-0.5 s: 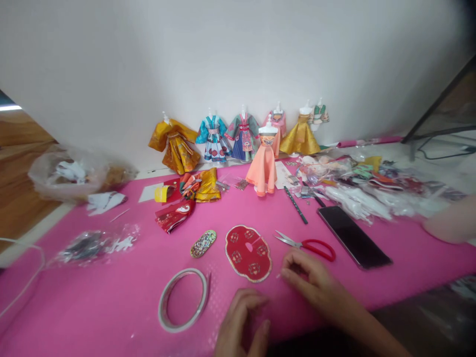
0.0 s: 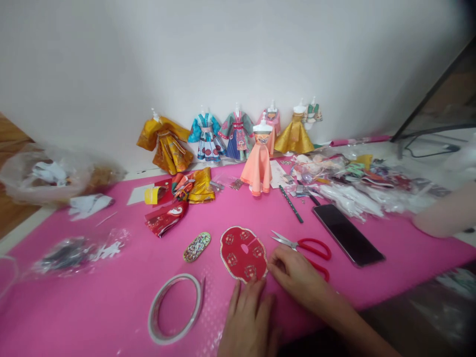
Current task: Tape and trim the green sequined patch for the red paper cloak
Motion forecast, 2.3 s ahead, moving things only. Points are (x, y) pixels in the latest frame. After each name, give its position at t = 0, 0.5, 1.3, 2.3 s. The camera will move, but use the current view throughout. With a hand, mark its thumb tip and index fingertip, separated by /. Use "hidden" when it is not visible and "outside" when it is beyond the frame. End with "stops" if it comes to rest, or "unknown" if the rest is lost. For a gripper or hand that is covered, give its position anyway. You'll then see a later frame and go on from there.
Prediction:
left hand: (275, 323)/(274, 299) (284, 329)/(276, 297) (285, 329)/(276, 295) (288, 330)/(276, 288)

